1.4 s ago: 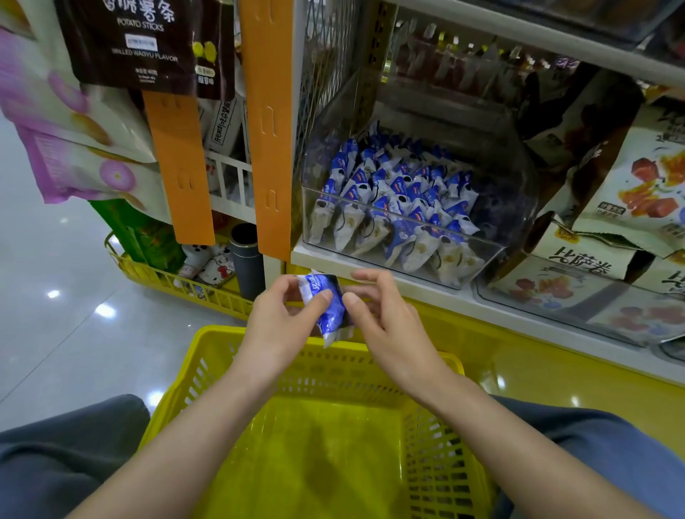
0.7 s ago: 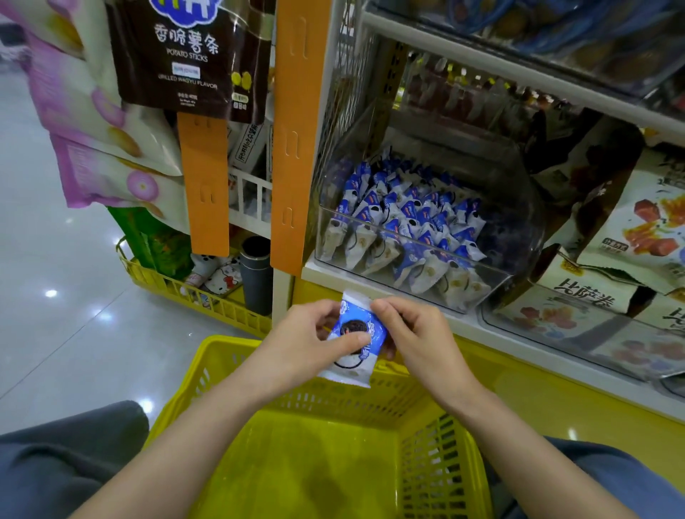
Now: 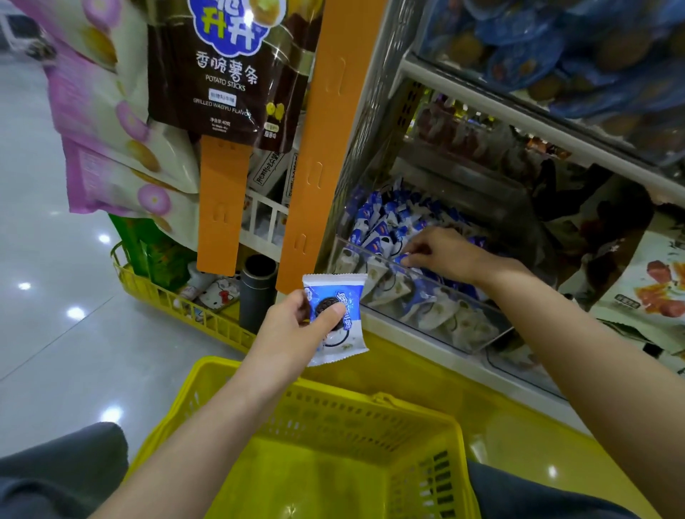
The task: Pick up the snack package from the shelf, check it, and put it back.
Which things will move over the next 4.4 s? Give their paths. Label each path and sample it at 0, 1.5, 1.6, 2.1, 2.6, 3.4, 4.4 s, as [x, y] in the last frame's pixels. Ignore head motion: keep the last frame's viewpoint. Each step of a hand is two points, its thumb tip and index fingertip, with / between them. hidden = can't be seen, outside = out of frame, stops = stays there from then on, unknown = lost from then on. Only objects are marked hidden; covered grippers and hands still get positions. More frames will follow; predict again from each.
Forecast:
blue and white cookie packet: [335, 317] [415, 237] [422, 222] [405, 264] [382, 267] [385, 276] [385, 276]
blue and white cookie packet: [396, 282] [334, 325] [334, 319] [334, 311] [338, 319] [354, 372] [349, 357]
left hand: [341, 301]/[340, 291] [340, 298]/[355, 299] [334, 292]/[349, 291] [329, 280]/[342, 281] [337, 289]/[344, 291] [365, 350]/[368, 345] [339, 322]/[345, 336]
right hand: [399, 261]/[401, 262] [422, 228]/[418, 256] [427, 210]/[440, 239] [398, 257]/[420, 265] [375, 244]/[390, 263] [366, 350]/[360, 348] [352, 387]/[360, 345]

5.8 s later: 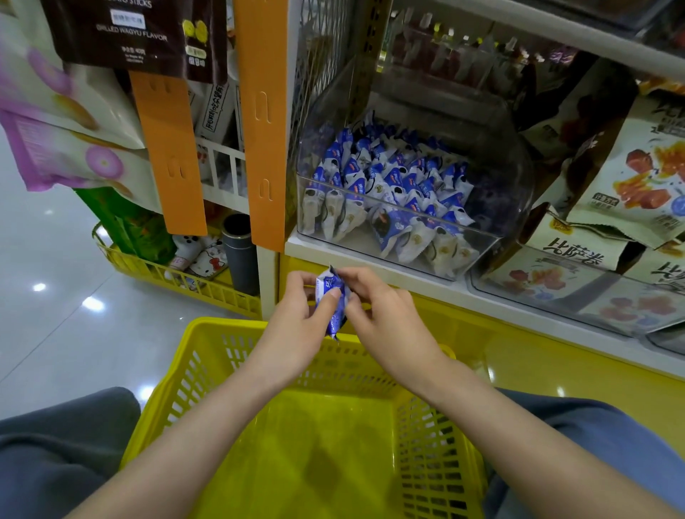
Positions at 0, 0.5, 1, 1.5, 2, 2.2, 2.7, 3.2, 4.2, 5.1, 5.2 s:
blue and white cookie packet: [331, 303] [328, 303] [318, 293] [337, 303] [346, 291] [329, 263] [316, 247] [306, 257] [401, 170] [382, 217] [382, 217]
blue and white cookie packet: [394, 226] [394, 226] [394, 226] [394, 226] [394, 226] [394, 226] [394, 226] [361, 166] [292, 258] [307, 265] [314, 271]
left hand: [337, 282]/[328, 273] [330, 283]/[321, 270] [320, 274]/[307, 241] [321, 279]/[331, 302] [351, 299]/[348, 282] [336, 266]/[332, 254] [319, 242]/[312, 230] [305, 239]/[315, 245] [301, 228]/[310, 224] [317, 239]/[317, 231] [324, 247]/[327, 241]
right hand: [344, 293]/[329, 266] [343, 297]/[328, 276] [316, 315]/[319, 274] [352, 271]/[344, 293] [380, 239]/[367, 244] [400, 165]/[395, 161] [380, 205]/[386, 195] [386, 146]/[389, 134] [405, 166]/[411, 176] [387, 154]/[387, 164] [389, 170]/[380, 163]

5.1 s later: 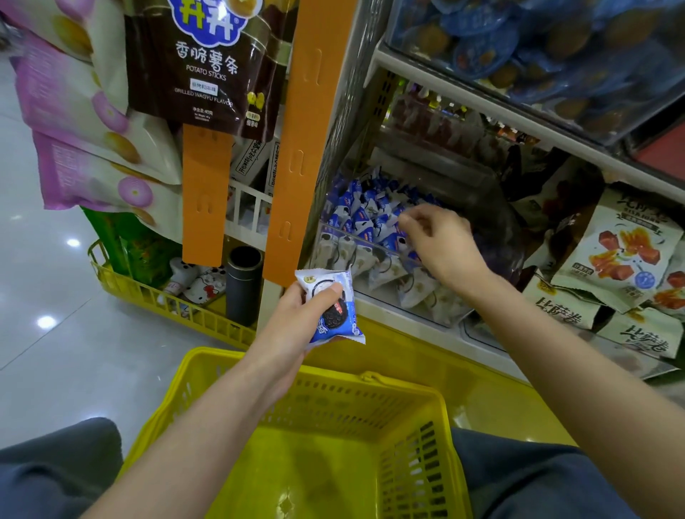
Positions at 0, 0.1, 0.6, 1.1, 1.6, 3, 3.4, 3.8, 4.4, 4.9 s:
blue and white cookie packet: [331, 307] [336, 313] [354, 348] [368, 329] [348, 343] [343, 361] [345, 353] [338, 342] [350, 342] [344, 345]
left hand: [338, 283]/[335, 275] [344, 291]/[343, 284] [350, 312]/[353, 319] [362, 334]/[350, 315] [334, 313]/[337, 326] [336, 310]/[338, 327] [330, 307]/[327, 319] [348, 326]/[348, 322] [350, 329]/[338, 310] [348, 331]/[334, 308]
right hand: [401, 212]/[398, 219] [406, 228]/[398, 221] [362, 320]/[359, 322] [389, 306]/[377, 325] [353, 351]/[356, 307] [355, 327]/[348, 325] [340, 346]/[342, 329] [331, 358]/[339, 324] [362, 329]/[350, 313] [355, 335]/[341, 317]

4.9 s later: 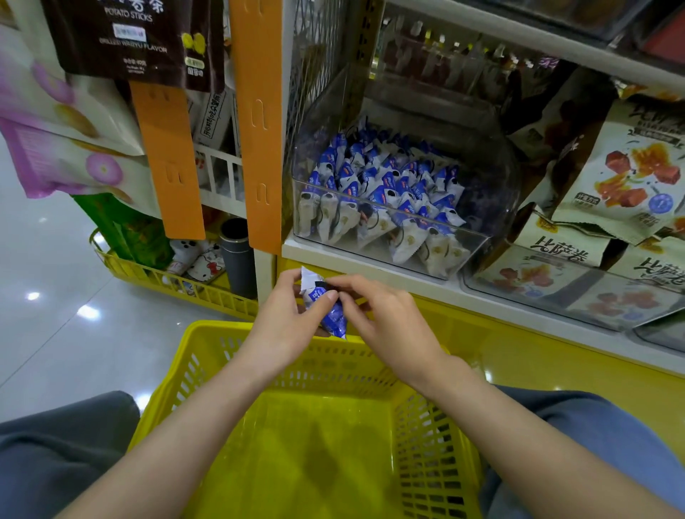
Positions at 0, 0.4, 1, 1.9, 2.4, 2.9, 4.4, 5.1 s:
blue and white cookie packet: [324, 303] [318, 292] [334, 298] [354, 288] [340, 284] [327, 259] [340, 225] [419, 207]
blue and white cookie packet: hidden hidden hidden hidden hidden [411, 234] [334, 265] [324, 263]
left hand: [334, 290]/[319, 269] [321, 280]/[293, 260] [327, 281]/[330, 282] [347, 276]/[356, 278] [337, 277]/[340, 261] [326, 250]/[319, 234] [335, 230]/[334, 223] [322, 234]/[323, 225]
right hand: [338, 293]/[324, 276] [332, 288]/[334, 276] [326, 296]/[345, 259] [369, 260]/[352, 274] [389, 229]/[377, 220] [399, 199]/[410, 205] [345, 247]/[339, 243] [419, 203]/[426, 195]

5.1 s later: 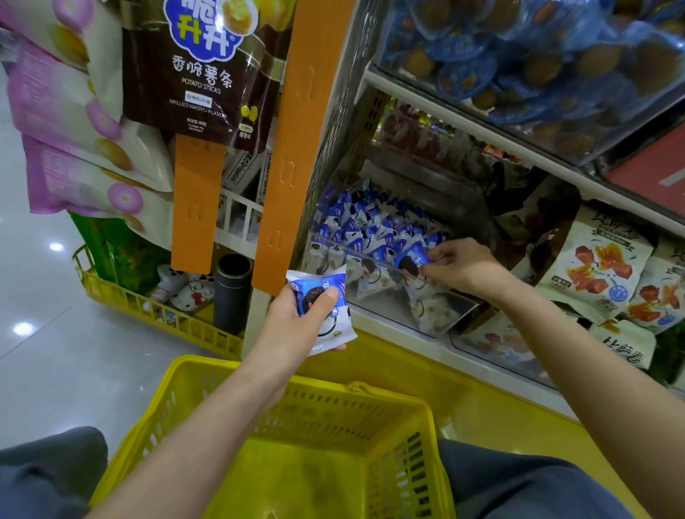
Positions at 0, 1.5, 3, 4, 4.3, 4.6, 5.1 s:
blue and white cookie packet: [322, 310] [322, 324] [327, 338] [358, 313] [332, 318] [346, 326] [350, 332]
left hand: [336, 288]/[334, 278] [335, 301]/[334, 292] [312, 308]/[321, 322] [320, 313]/[334, 329] [331, 308]/[346, 317] [345, 319]/[357, 317] [340, 340]/[356, 320]
right hand: [417, 265]/[421, 257] [394, 254]/[392, 243] [346, 364]/[346, 344] [388, 306]/[391, 307] [349, 349]/[344, 345] [362, 322]/[345, 321] [349, 331]/[344, 330]

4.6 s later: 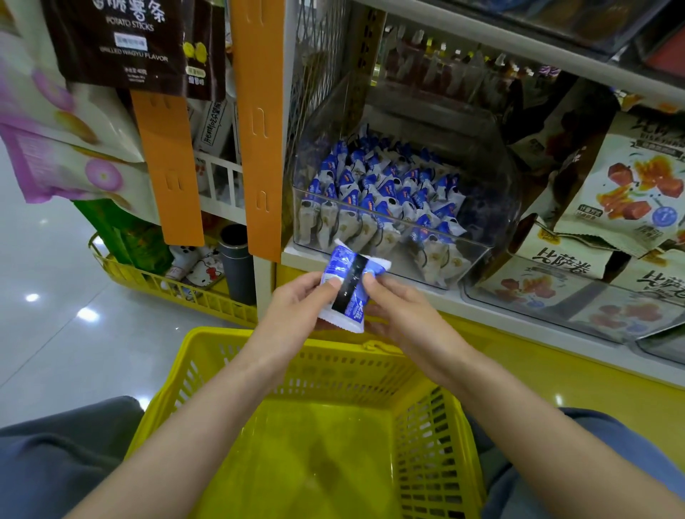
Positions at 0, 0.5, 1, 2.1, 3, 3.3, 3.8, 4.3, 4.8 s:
blue and white cookie packet: [351, 286] [354, 292] [345, 305] [331, 305] [341, 285] [345, 278] [337, 281] [338, 311] [371, 262]
blue and white cookie packet: hidden hidden hidden hidden hidden hidden [429, 188] [359, 270] [342, 309]
left hand: [338, 277]/[353, 275] [336, 299]/[350, 277] [332, 284]/[327, 278] [333, 286]/[336, 284] [352, 270]/[351, 259] [355, 262]/[352, 252] [342, 260]/[345, 259] [330, 240]/[370, 246] [372, 302]/[375, 267]
right hand: [358, 278]/[342, 280] [343, 289]/[341, 290] [330, 304]/[335, 286] [322, 325]/[336, 276] [413, 215]/[404, 193] [420, 195]/[416, 191] [438, 154]/[439, 157] [380, 242]/[382, 247] [372, 274]/[365, 277]

